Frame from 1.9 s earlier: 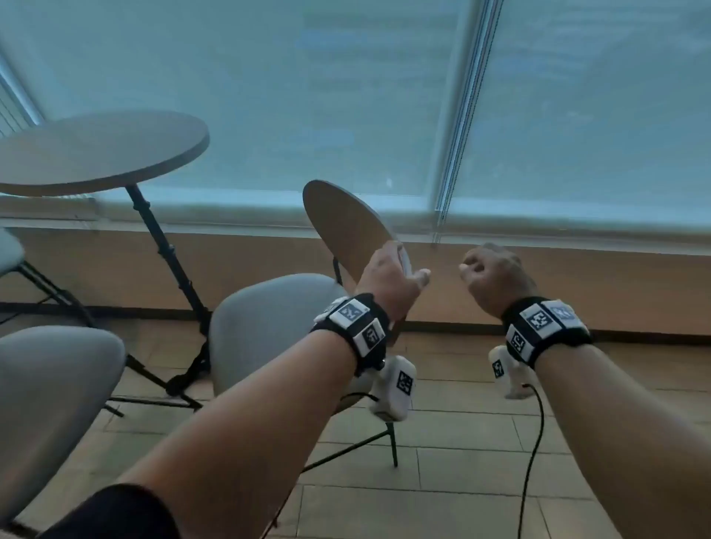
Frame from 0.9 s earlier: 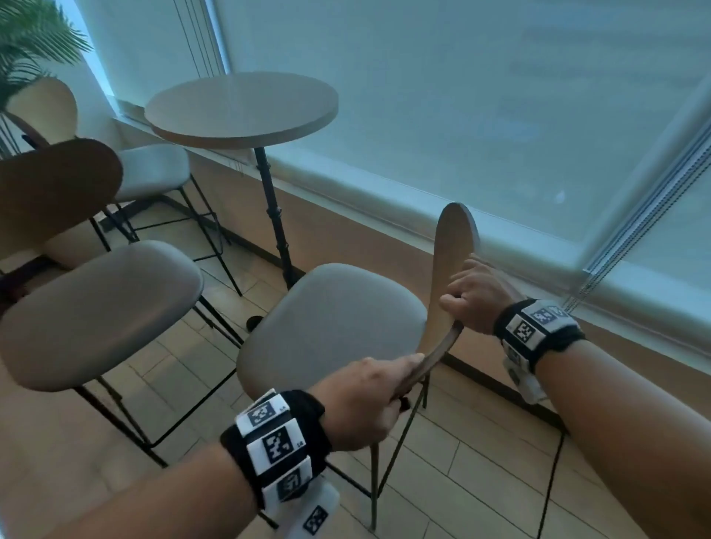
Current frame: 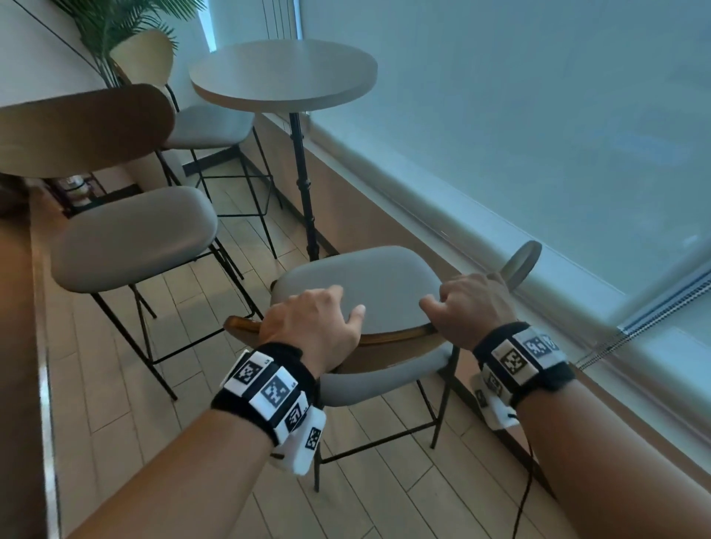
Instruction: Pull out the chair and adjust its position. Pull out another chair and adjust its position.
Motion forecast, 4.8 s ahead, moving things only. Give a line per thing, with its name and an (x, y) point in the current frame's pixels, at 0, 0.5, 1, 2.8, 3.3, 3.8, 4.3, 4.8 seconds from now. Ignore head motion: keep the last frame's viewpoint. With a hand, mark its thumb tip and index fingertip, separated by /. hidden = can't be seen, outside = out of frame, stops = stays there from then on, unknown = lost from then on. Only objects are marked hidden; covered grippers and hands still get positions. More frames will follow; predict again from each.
gray bar chair with wooden backrest: (372, 311) (384, 300) (388, 284) (150, 219) stops
gray bar chair with wooden backrest: (131, 236) (131, 236) (131, 236) (131, 236) (83, 221) (22, 202) outside outside
left hand: (362, 301)/(340, 298) (392, 272)/(373, 264) (403, 257)/(383, 253) unknown
right hand: (428, 292)/(453, 318) (444, 252)/(455, 273) (453, 241)/(465, 261) unknown

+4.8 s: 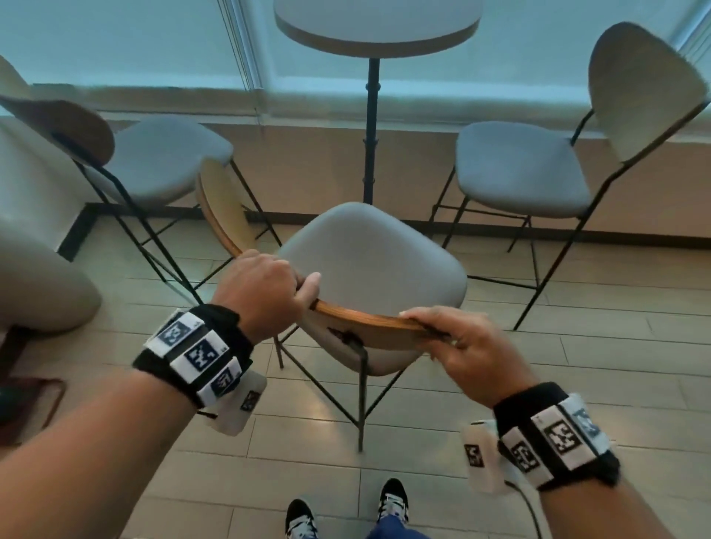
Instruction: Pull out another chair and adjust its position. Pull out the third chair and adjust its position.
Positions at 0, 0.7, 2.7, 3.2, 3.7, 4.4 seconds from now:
gray bar chair with wooden backrest: (361, 283) (351, 286) (370, 263) stops
gray bar chair with wooden backrest: (156, 159) (156, 159) (156, 159) (156, 159) (114, 138) (27, 94)
right hand: (421, 337)/(400, 315) (437, 266)/(448, 287) unknown

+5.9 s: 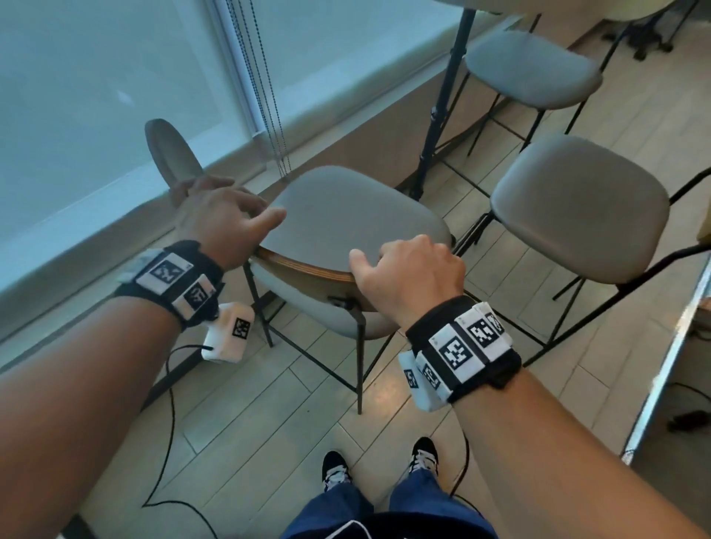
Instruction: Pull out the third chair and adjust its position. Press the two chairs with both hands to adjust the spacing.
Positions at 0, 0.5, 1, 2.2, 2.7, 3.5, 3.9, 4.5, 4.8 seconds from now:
gray bar chair with wooden backrest: (339, 239) (335, 236) (332, 223) (326, 206) (339, 217) (339, 217) (339, 218) (332, 214) (334, 214)
left hand: (284, 204)/(271, 220) (255, 188)/(239, 216) (260, 170)/(241, 199) (260, 146)/(238, 178) (310, 295)/(290, 326) (453, 244)/(438, 235) (412, 263)/(403, 219) (402, 261)/(396, 222) (405, 259)/(399, 220)
right hand: (354, 244)/(383, 271) (324, 242)/(353, 271) (327, 215)/(351, 234) (313, 181)/(335, 200) (439, 325)/(439, 329) (525, 242)/(532, 217) (525, 251)/(528, 208) (530, 248)/(522, 213) (528, 249)/(520, 213)

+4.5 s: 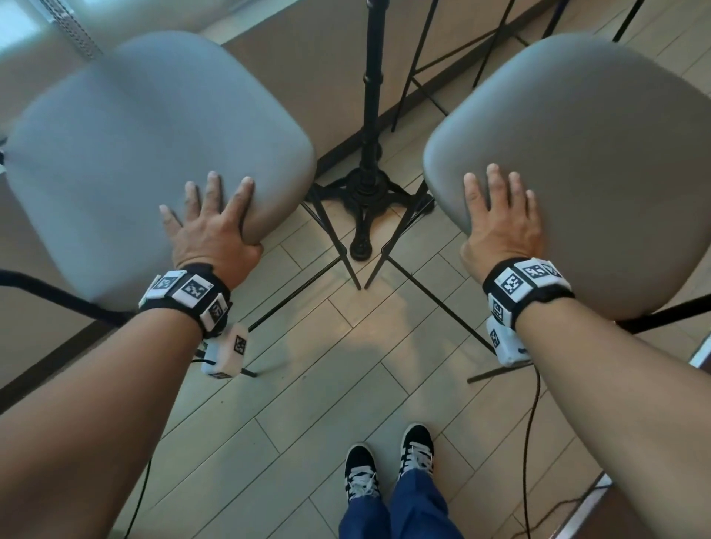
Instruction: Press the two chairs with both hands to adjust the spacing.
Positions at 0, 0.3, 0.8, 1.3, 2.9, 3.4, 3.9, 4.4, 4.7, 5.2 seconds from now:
gray bar chair with wooden backrest: (533, 17) (533, 17) (533, 17) (533, 17) (533, 17) outside outside outside outside outside
gray bar chair with wooden backrest: (578, 172) (577, 174) (584, 174) (580, 182) (580, 182) (577, 180) (576, 185) (586, 187) stops
gray bar chair with wooden backrest: (156, 161) (162, 161) (159, 160) (184, 192) stops
right hand: (480, 239)/(475, 176) (478, 240)/(472, 176) (465, 241)/(470, 175) unknown

